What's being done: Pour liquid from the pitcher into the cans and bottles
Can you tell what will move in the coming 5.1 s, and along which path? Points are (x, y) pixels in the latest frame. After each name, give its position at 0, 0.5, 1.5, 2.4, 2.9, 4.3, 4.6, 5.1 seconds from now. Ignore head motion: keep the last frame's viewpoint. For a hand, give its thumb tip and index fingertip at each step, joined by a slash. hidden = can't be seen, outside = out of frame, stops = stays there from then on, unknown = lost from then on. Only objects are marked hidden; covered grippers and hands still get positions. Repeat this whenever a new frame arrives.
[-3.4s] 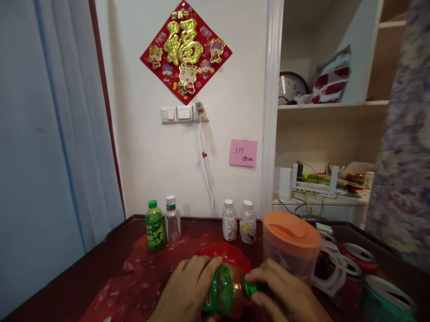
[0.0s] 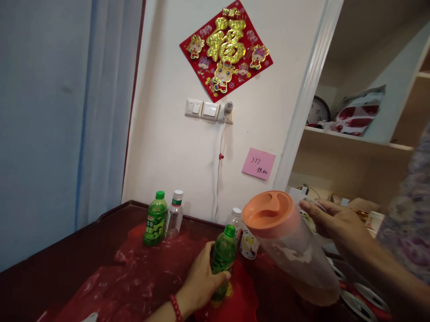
clear pitcher with orange lid: (289, 246) (286, 237) (282, 230) (281, 229) (281, 228) (283, 227) stops
right hand: (301, 200)/(318, 221) (285, 192)/(296, 208) (270, 190)/(286, 202) (267, 189)/(285, 201) (266, 189)/(285, 200) (268, 188)/(284, 199) (269, 187)/(288, 199) (271, 186)/(294, 198)

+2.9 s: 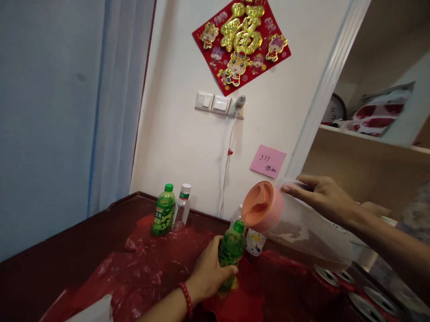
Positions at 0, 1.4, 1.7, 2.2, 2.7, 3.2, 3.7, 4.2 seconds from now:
clear pitcher with orange lid: (296, 226) (299, 225) (301, 225) (303, 224) (303, 223) stops
right hand: (281, 186)/(298, 199) (284, 185)/(298, 197) (285, 184)/(303, 197) (287, 183)/(310, 197) (287, 183)/(309, 197) (287, 182)/(307, 195) (288, 182)/(308, 195) (288, 181)/(303, 193)

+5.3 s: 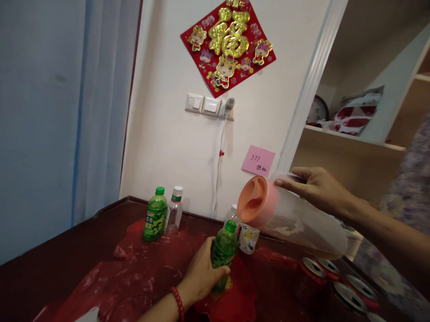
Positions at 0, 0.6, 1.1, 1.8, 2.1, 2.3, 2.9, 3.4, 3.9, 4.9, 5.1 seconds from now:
clear pitcher with orange lid: (291, 217) (291, 218) (291, 218) (291, 217) (291, 217) (291, 217) (291, 218) (290, 218) (288, 220) (301, 270) (306, 268)
left hand: (225, 271)/(224, 246) (225, 271)/(224, 246) (225, 272)/(224, 246) (225, 271)/(223, 245) (226, 271)/(224, 245) (226, 270)/(224, 245) (225, 269)/(224, 244) (226, 270)/(224, 245) (226, 270)/(224, 245) (230, 260)/(222, 237) (230, 259)/(221, 237)
right hand: (274, 179)/(290, 191) (274, 179)/(292, 191) (274, 179)/(289, 190) (274, 179)/(291, 191) (273, 179)/(290, 190) (274, 179)/(289, 190) (273, 180)/(290, 191) (272, 180)/(287, 191) (271, 184)/(291, 194) (330, 255)/(331, 277) (337, 267)/(335, 291)

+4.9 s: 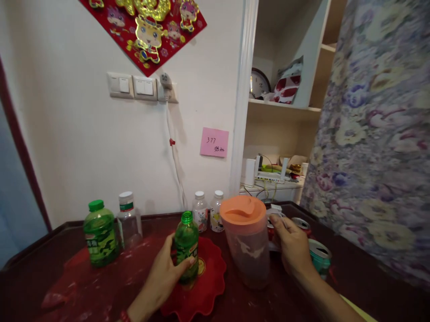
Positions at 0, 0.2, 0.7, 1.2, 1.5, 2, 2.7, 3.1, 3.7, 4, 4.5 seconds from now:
clear pitcher with orange lid: (247, 241) (252, 237) (256, 233) stops
green bottle cap: hidden hidden hidden (216, 288) (189, 218) (195, 216) (190, 219) (190, 216) (192, 218) stops
left hand: (193, 254)/(186, 234) (193, 253)/(185, 234) (195, 255)/(187, 236) (194, 259)/(188, 236) (191, 264)/(187, 237) (191, 267)/(188, 240) (188, 269)/(188, 239) (192, 268)/(188, 237) (191, 273)/(188, 241) stops
right hand: (273, 215)/(278, 232) (280, 223)/(282, 241) (286, 272)/(286, 264) (215, 282)/(198, 269) (189, 221)/(176, 219) (186, 223)/(186, 219) (189, 219)/(182, 225) (184, 220)/(179, 211) (189, 228)/(188, 225) (196, 223)/(179, 224) (188, 223)/(184, 211)

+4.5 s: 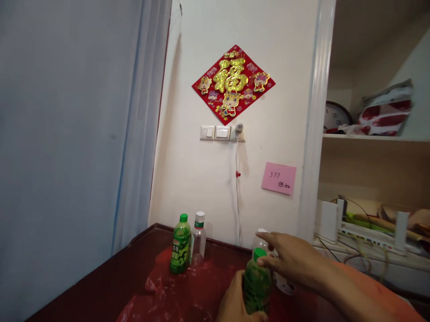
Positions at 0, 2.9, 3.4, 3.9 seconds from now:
green plastic bottle: (257, 287) (295, 281) stops
green plastic bottle: (181, 245) (181, 245) (201, 257) (236, 277)
green bottle cap: (260, 254) (302, 246) stops
green bottle cap: (183, 217) (183, 217) (208, 230) (249, 253)
left hand: outside/(255, 279) (189, 229)/(174, 217) unknown

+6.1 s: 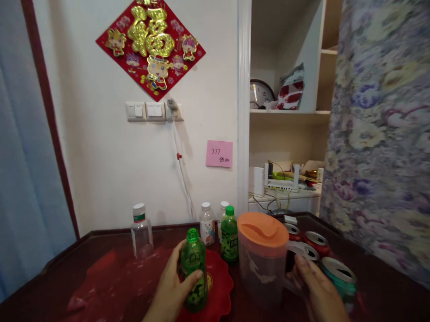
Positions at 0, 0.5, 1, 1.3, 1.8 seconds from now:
clear pitcher with orange lid: (263, 259) (251, 250) (234, 237) (231, 230) hidden
left hand: (199, 268)/(187, 241) (200, 275)/(192, 242) (196, 284)/(193, 243) stops

